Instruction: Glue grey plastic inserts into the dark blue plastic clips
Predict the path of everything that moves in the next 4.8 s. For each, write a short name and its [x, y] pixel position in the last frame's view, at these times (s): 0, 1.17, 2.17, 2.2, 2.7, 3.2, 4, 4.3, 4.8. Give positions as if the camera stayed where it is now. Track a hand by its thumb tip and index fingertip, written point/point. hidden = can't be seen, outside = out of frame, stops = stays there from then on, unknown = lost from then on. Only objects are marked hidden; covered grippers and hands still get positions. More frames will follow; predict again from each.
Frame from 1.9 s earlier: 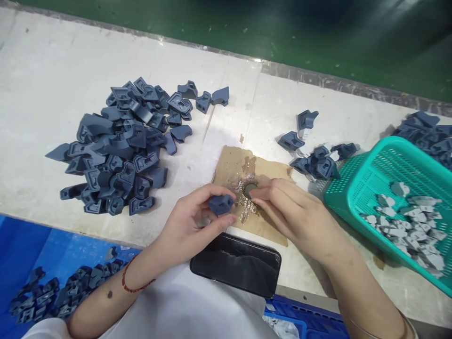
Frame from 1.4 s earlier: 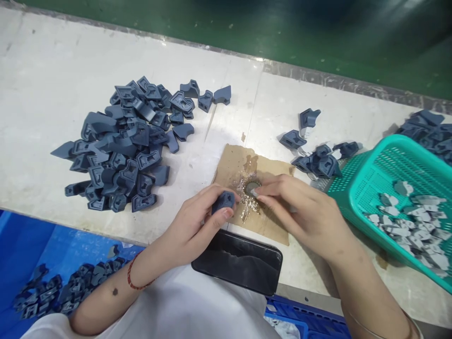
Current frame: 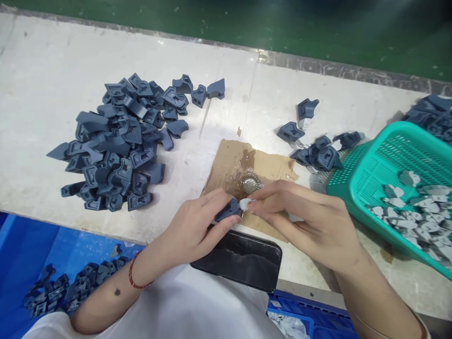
dark blue plastic clip: [227, 210] [228, 213] [327, 113] stops
grey plastic insert: [245, 203] [243, 211] [351, 101] [351, 101] hidden hidden hidden hidden hidden
dark blue plastic clip: [140, 201] [140, 201] [140, 201] [140, 201] [140, 201] [140, 201] [225, 200] [229, 204] [233, 205]
grey plastic insert: hidden hidden hidden hidden [382, 184] [362, 166] [279, 178] [261, 179] [252, 182]
left hand: [236, 214]/[229, 220] [238, 218]/[228, 226] [219, 200]/[231, 204] [219, 200]/[231, 204] [156, 197]/[152, 183] [144, 207]/[150, 196] [228, 208]/[239, 195] [233, 211]/[241, 198] [236, 213]/[242, 200]
right hand: [261, 208]/[251, 214] [242, 212]/[248, 223] [403, 186]/[398, 183] [396, 192]/[392, 188] [386, 186]/[389, 192] [351, 171]/[365, 156] [274, 180]/[276, 175] [263, 182]/[259, 175] [260, 185]/[249, 186]

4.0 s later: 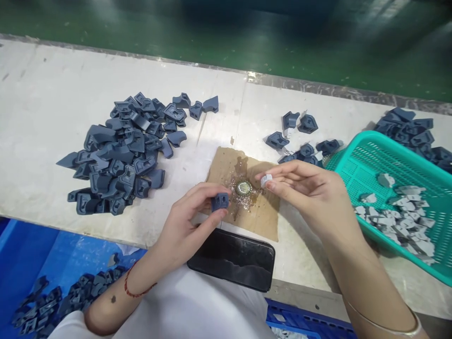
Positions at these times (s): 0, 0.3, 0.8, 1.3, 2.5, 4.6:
dark blue plastic clip: [220, 202] [224, 205] [227, 206] [227, 207] [226, 208] hidden
grey plastic insert: [266, 180] [252, 182] [244, 185] [250, 190] [239, 201] hidden
left hand: [222, 209]/[232, 197] [227, 212]/[234, 199] [230, 214]/[235, 201] [230, 214]/[235, 205] [231, 214]/[234, 205] [160, 187]/[160, 171]
right hand: [262, 182]/[264, 178] [253, 185]/[249, 178] [251, 188]/[241, 189] [251, 189]/[258, 191] [240, 200]/[247, 205] [350, 202]/[366, 200]

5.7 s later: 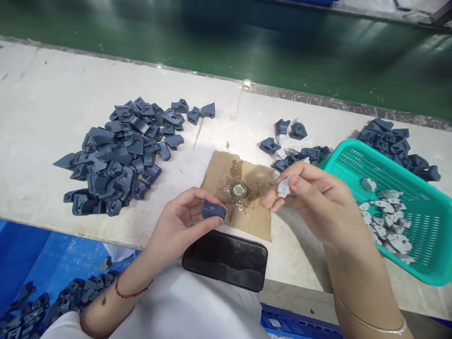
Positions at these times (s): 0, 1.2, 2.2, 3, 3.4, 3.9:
dark blue plastic clip: [213, 211] [213, 202] [217, 204] [217, 208] [216, 214] [224, 232]
grey plastic insert: [284, 187] [252, 183] [245, 191] [229, 205] [229, 208] [232, 223]
left hand: [224, 216]/[216, 205] [221, 210]/[233, 198] [229, 212]/[229, 202] [229, 214]/[233, 204] [228, 217]/[233, 209] [236, 235]/[218, 243]
right hand: [286, 175]/[279, 189] [253, 181]/[241, 177] [248, 184]/[244, 189] [231, 200]/[226, 205] [228, 210]/[222, 205] [216, 233]/[220, 206]

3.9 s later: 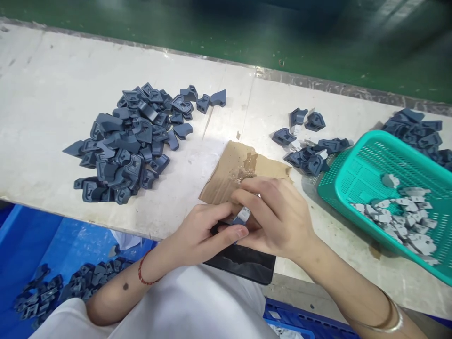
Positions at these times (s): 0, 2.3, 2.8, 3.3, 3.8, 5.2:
dark blue plastic clip: [160, 164] [168, 176] [207, 188] [220, 190] [225, 196] [229, 202]
grey plastic insert: hidden hidden [313, 170] [266, 174] [258, 180] [240, 196]
left hand: [248, 227]/[228, 235] [169, 177]/[167, 165] [216, 194]/[215, 178] [224, 195]/[234, 189] [229, 201]/[234, 196] [234, 205]/[236, 208]

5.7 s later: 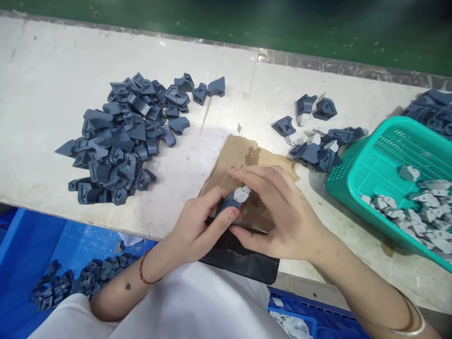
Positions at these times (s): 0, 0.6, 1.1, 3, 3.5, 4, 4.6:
dark blue plastic clip: [145, 178] [145, 178] [145, 178] [145, 178] [145, 178] [141, 182] [194, 194]
grey plastic insert: hidden hidden hidden hidden hidden [429, 151] [284, 164]
left hand: [236, 207]/[243, 196] [247, 213]/[239, 208] [242, 212]/[239, 206] [236, 206]/[245, 208] [192, 193]/[202, 187] [149, 183]/[150, 171] [194, 204]/[191, 180]
right hand: [234, 218]/[228, 177] [236, 205]/[229, 186] [232, 203]/[227, 175] unknown

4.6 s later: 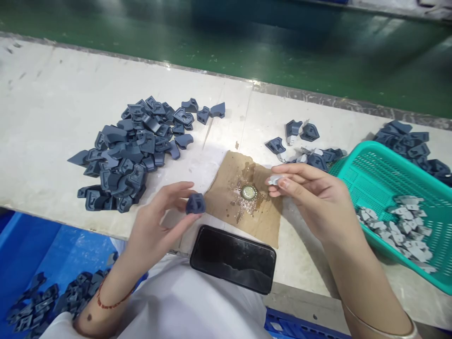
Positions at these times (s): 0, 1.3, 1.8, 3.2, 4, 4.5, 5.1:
dark blue plastic clip: [196, 203] [228, 202] [228, 209] [224, 207] [224, 212] [225, 209] [226, 214]
grey plastic insert: [275, 179] [256, 189] [262, 191] [245, 202] [239, 208] [242, 207] [243, 211]
left hand: [196, 213]/[194, 190] [233, 214]/[233, 193] [229, 218]/[228, 200] [237, 215]/[236, 204] [236, 219]/[238, 208] [235, 219]/[237, 199] [233, 222]/[237, 206]
right hand: [275, 180]/[273, 172] [259, 192]/[252, 190] [260, 193]/[264, 184] [245, 201]/[249, 204] [240, 209]/[239, 214] [245, 213]/[241, 217] [244, 215]/[238, 215]

